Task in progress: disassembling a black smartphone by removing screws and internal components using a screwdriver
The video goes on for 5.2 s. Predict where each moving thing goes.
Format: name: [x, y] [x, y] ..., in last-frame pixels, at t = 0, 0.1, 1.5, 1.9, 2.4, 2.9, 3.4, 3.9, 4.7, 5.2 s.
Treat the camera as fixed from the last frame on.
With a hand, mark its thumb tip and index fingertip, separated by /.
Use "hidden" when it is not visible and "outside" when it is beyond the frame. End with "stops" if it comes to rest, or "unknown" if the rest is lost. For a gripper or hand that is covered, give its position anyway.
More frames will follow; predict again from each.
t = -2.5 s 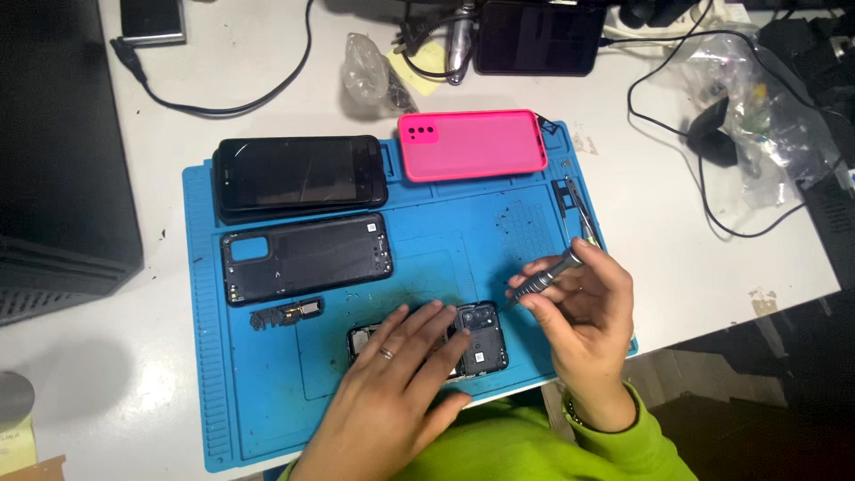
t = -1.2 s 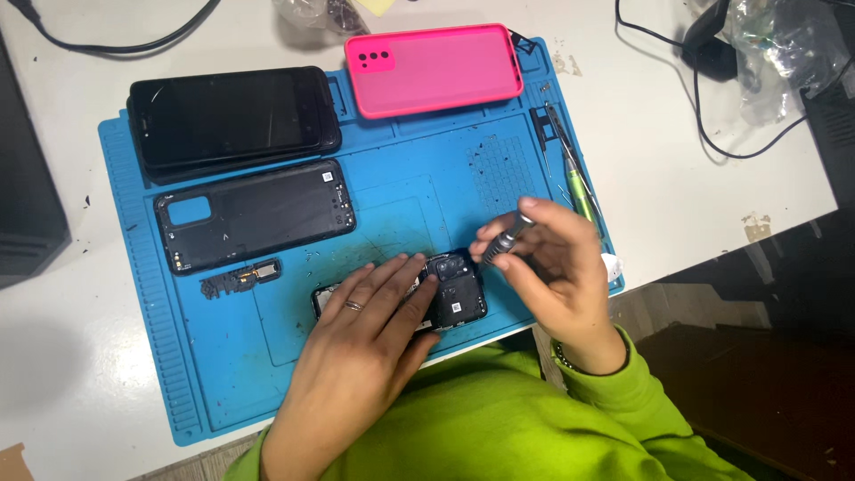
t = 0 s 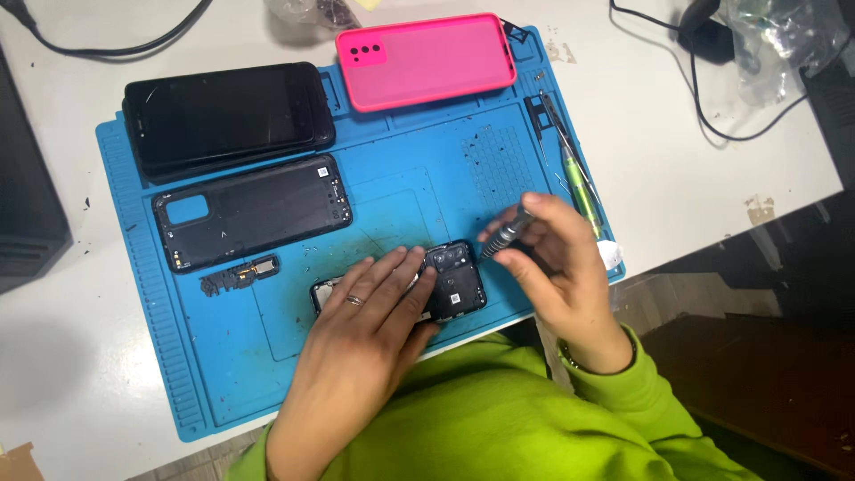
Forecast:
silver precision screwdriver: [502, 237] [501, 244] [517, 248] [504, 250] [503, 251] [501, 252] [502, 252] [501, 254] [524, 230] [508, 217]
right hand: [500, 256]/[524, 201] [507, 257]/[522, 208] [513, 264]/[554, 210] [498, 265]/[535, 213] [500, 265]/[536, 218] [498, 268]/[534, 223] [499, 268]/[533, 222] [499, 269]/[532, 224] [503, 247]/[565, 182] [499, 222]/[529, 175]

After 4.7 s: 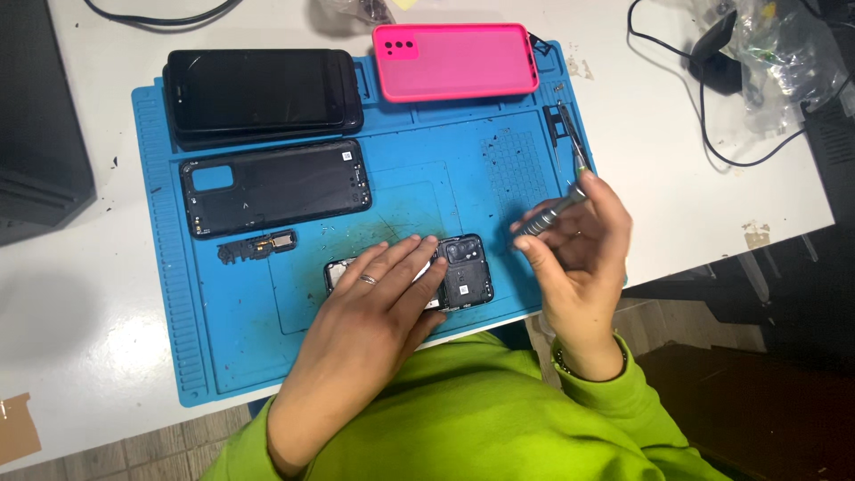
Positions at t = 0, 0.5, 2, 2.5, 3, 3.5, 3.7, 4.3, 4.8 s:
silver precision screwdriver: [544, 219] [525, 211] [504, 211] stops
green precision screwdriver: [595, 186] [595, 186] [548, 248] [542, 243] stops
right hand: [518, 238]/[585, 179] [514, 217]/[547, 175] [569, 240]/[568, 235] [558, 234]/[559, 232] stops

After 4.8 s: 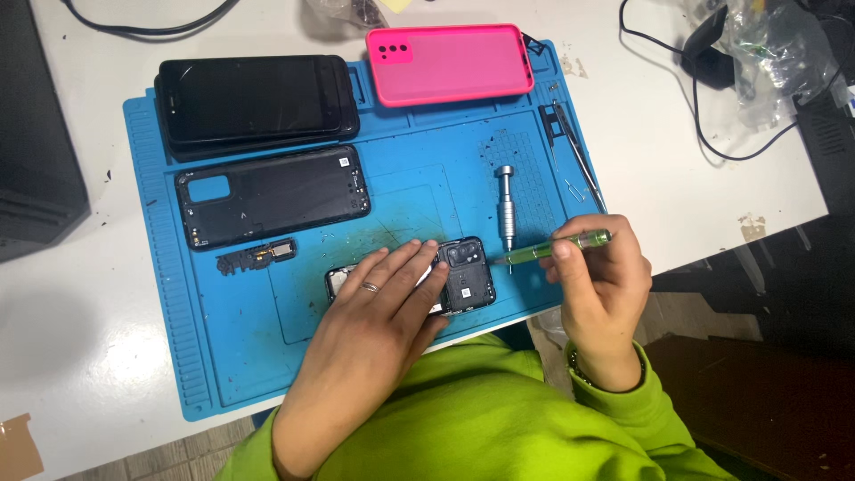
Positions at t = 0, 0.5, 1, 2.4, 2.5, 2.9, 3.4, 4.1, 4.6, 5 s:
green precision screwdriver: [549, 249] [548, 248] [552, 246] [552, 242] [553, 242] [541, 225] [539, 229] [666, 188] [612, 188] [584, 195]
left hand: [445, 318]/[444, 268] [446, 318]/[444, 268] [445, 319]/[444, 270] [446, 317]/[444, 267] [446, 317]/[445, 267] [445, 320]/[444, 266] [460, 315]/[445, 241] [464, 276]/[450, 201] [442, 329]/[434, 254] [431, 325]/[424, 260]
right hand: [561, 239]/[564, 234] [561, 238]/[563, 233] [563, 234]/[566, 231] [567, 230]/[566, 230] [568, 231]/[568, 231] [552, 229]/[558, 216] [531, 232]/[534, 220] [595, 200]/[611, 192] [565, 206]/[586, 210] [552, 206]/[577, 205]

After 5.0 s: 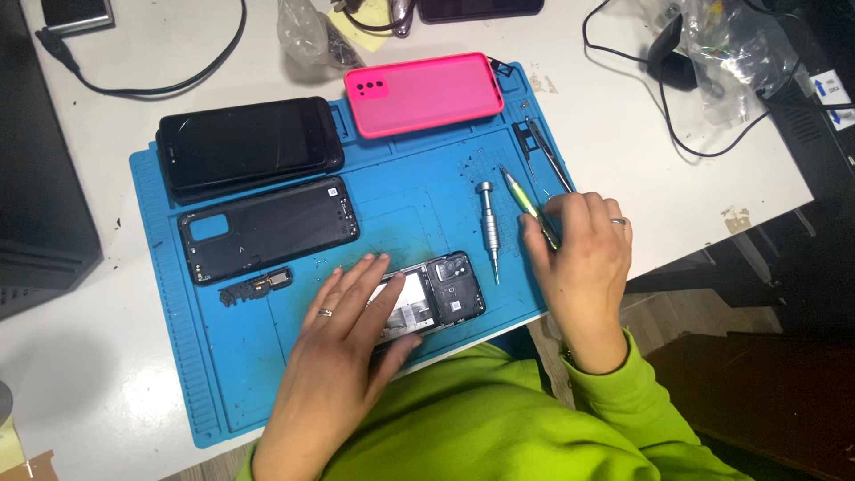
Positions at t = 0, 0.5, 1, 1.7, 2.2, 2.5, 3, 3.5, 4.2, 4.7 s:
silver precision screwdriver: [490, 227] [490, 227] [489, 219] [524, 206] [525, 271] [516, 278] [511, 281] stops
right hand: [526, 217]/[550, 214] [520, 223]/[541, 213] [520, 240]/[481, 219] [520, 235]/[525, 172] [517, 288]/[559, 243] [510, 296]/[543, 247] [495, 307]/[531, 255] [501, 304]/[530, 254] [519, 304]/[531, 262] [490, 305]/[529, 257]

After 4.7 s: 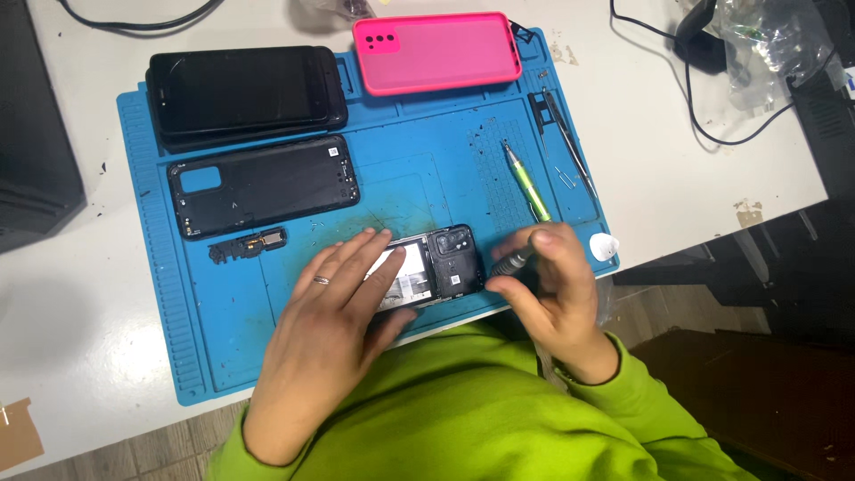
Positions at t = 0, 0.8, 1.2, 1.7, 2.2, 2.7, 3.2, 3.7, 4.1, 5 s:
right hand: [491, 283]/[538, 234] [498, 281]/[544, 235] [494, 277]/[537, 227] [517, 277]/[540, 231] [510, 294]/[542, 249] [502, 278]/[543, 230] [513, 274]/[544, 223] [515, 275]/[550, 225] [518, 275]/[554, 227] [519, 279]/[544, 234]

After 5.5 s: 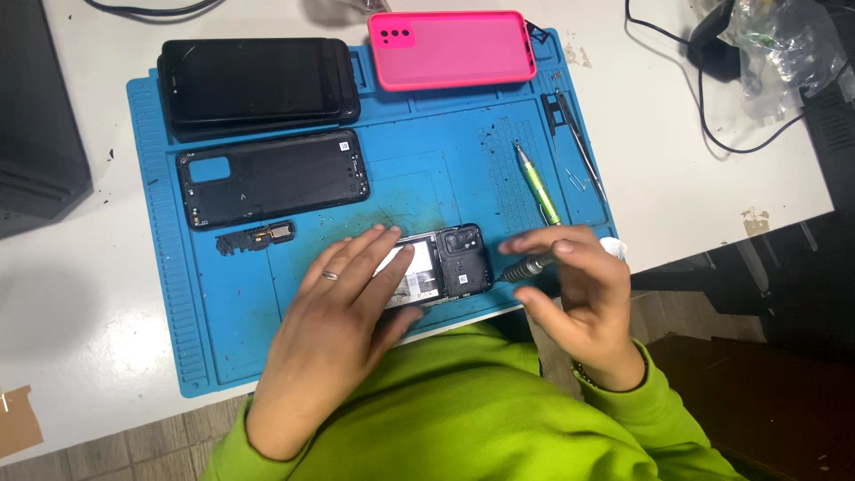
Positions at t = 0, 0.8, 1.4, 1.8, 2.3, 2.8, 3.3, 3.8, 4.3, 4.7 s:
right hand: [523, 288]/[557, 247] [512, 293]/[559, 246] [536, 279]/[571, 241] [529, 281]/[563, 242] [529, 281]/[561, 240] [527, 288]/[560, 251] [509, 288]/[558, 241] [539, 283]/[548, 263] [545, 273]/[549, 254] [522, 288]/[558, 242]

